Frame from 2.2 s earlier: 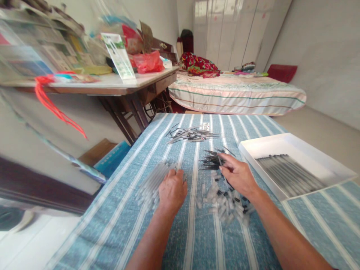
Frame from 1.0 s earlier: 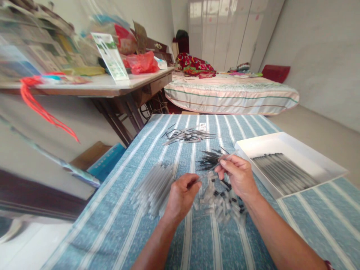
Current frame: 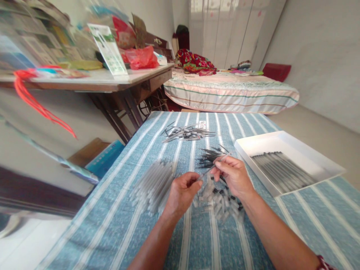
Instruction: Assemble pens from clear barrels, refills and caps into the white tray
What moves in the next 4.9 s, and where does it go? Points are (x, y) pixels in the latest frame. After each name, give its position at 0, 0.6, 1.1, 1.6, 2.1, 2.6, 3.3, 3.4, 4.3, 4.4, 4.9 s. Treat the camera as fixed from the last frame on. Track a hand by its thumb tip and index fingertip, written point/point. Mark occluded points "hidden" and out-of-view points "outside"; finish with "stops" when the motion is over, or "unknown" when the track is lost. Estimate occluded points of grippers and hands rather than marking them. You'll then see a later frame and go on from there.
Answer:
black pen end plug: hidden hidden hidden (212, 177) (213, 175) (210, 170) (206, 173) stops
left hand: (202, 183)/(202, 183) (200, 178)/(199, 177) (200, 179)/(199, 167) (202, 180)/(201, 171) (205, 181)/(203, 172) (207, 184)/(204, 179) stops
right hand: (216, 163)/(215, 165) (214, 173)/(213, 174) (220, 179)/(221, 183) (216, 180)/(215, 181) (214, 178)/(212, 182) (213, 170)/(209, 169) (210, 172)/(205, 173) stops

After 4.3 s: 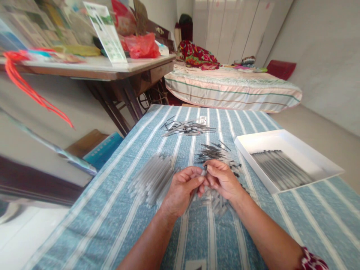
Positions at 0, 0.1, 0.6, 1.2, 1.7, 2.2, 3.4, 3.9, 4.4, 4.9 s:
clear pen barrel: (201, 176) (201, 176) (200, 176) (205, 179) (206, 181) (205, 180) (206, 183) stops
black pen end plug: (205, 167) (205, 167) (204, 168) (208, 174) hidden hidden hidden hidden hidden hidden
left hand: (206, 178)/(204, 176) (206, 178)/(204, 176) (205, 178)/(206, 174) (209, 183)/(206, 179) (209, 188)/(207, 183) (207, 186)/(205, 181) (210, 189)/(207, 185) (210, 189)/(207, 185) (211, 190)/(207, 186) (206, 187)/(208, 184)
right hand: (208, 168)/(204, 167) (208, 168)/(204, 167) (207, 168)/(203, 169) (208, 175)/(207, 175) (206, 175)/(215, 184) (206, 171)/(215, 185) (206, 175)/(214, 185) (206, 177)/(213, 185) (205, 176)/(216, 187) (205, 175)/(217, 185)

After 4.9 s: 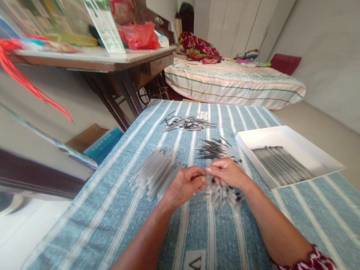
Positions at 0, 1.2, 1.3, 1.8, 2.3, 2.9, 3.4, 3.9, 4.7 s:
clear pen barrel: (206, 178) (205, 179) (205, 180) (188, 164) (185, 164) (184, 162) (184, 163) (184, 166) (182, 167)
black pen end plug: hidden hidden hidden (186, 145) (175, 143) (171, 144) (169, 147) (165, 154) (163, 155)
clear pen cap: hidden hidden hidden hidden (203, 193) (201, 185) (200, 181) (200, 175) (198, 177)
left hand: (206, 181)/(208, 179) (204, 183)/(204, 184) (205, 185)/(204, 187) (192, 163)/(188, 168) (187, 159)/(183, 165) (191, 163)/(189, 166) (192, 165)/(191, 168) (192, 166)/(191, 169) (193, 168)/(190, 171)
right hand: (206, 170)/(217, 180) (210, 169)/(217, 174) (208, 170)/(216, 174) (205, 192)/(209, 192) (206, 202)/(206, 202) (201, 192)/(207, 188) (200, 186)/(205, 184) (199, 178)/(203, 180) (197, 179)/(202, 181)

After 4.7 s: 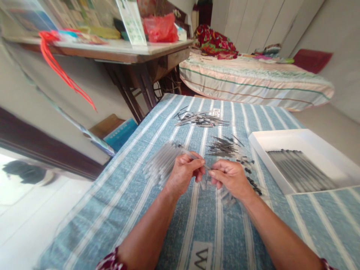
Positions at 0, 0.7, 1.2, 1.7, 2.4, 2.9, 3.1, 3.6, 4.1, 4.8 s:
clear pen barrel: (195, 160) (196, 158) (195, 158) (195, 158) (193, 158) (199, 152) (204, 149) (318, 145) (318, 158) (316, 163)
black pen end plug: (177, 146) (177, 146) (176, 146) (176, 146) (174, 146) (181, 143) (185, 141) (291, 132) hidden hidden
clear pen cap: (210, 171) (211, 168) (210, 167) (210, 167) (209, 167) (210, 161) (216, 158) hidden hidden hidden
left hand: (205, 161)/(203, 164) (204, 158)/(201, 161) (204, 159)/(201, 162) (202, 157)/(200, 159) (202, 158)/(200, 160) (207, 156)/(204, 160) (209, 155)/(207, 162) (213, 161)/(209, 165) (213, 163)/(209, 167) (208, 161)/(206, 164)
right hand: (209, 172)/(213, 176) (208, 173)/(212, 174) (209, 170)/(213, 175) (207, 170)/(211, 175) (209, 171)/(211, 176) (207, 167)/(213, 171) (213, 162)/(218, 167) (316, 154)/(314, 157) (318, 164)/(318, 169) (323, 162)/(320, 167)

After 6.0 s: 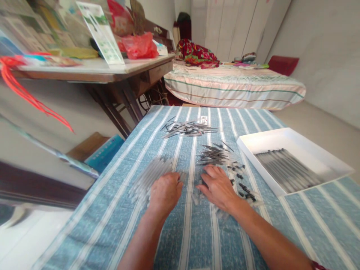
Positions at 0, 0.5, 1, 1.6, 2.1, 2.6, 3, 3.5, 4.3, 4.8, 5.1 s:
clear pen barrel: hidden (183, 176) (190, 177) (191, 178) (188, 176) (189, 177) (191, 181) (196, 182) (191, 176) (195, 176) (198, 176)
black ink refill: hidden hidden hidden hidden (216, 160) (210, 165) (207, 168) (203, 173) hidden hidden hidden
left hand: (179, 182)/(178, 184) (182, 185)/(182, 190) (188, 182)/(189, 185) (190, 183)/(192, 184) (185, 182)/(188, 183) (186, 184)/(189, 183) (188, 186)/(192, 185) (196, 188)/(197, 190) (197, 181)/(194, 180) (198, 183)/(197, 181) (199, 183)/(197, 185)
right hand: (198, 187)/(202, 182) (196, 188)/(200, 186) (220, 166)/(218, 169) (221, 167)/(220, 170) (221, 162)/(220, 165) (222, 160)/(217, 163) (220, 162)/(215, 165) (211, 170)/(202, 168) (212, 173)/(213, 174) (209, 171)/(207, 171) (207, 174)/(207, 171)

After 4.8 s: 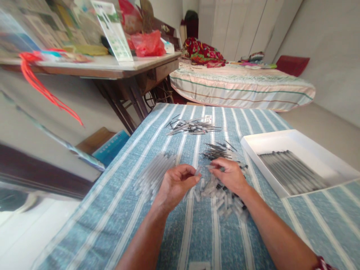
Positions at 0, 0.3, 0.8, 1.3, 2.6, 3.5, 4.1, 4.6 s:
clear pen barrel: (197, 173) (200, 172) (201, 175) (195, 170) (204, 178) (204, 180) stops
left hand: (201, 179)/(199, 177) (201, 179)/(200, 181) (203, 182)/(201, 183) (199, 174)/(198, 166) (206, 184)/(210, 171) (208, 187)/(212, 177) (208, 187)/(212, 178) (208, 187)/(211, 181)
right hand: (211, 169)/(210, 168) (210, 171)/(209, 168) (211, 173)/(211, 168) (212, 176)/(212, 178) (218, 173)/(214, 174) (216, 173)/(211, 172) (215, 175)/(209, 173) (214, 175)/(209, 174)

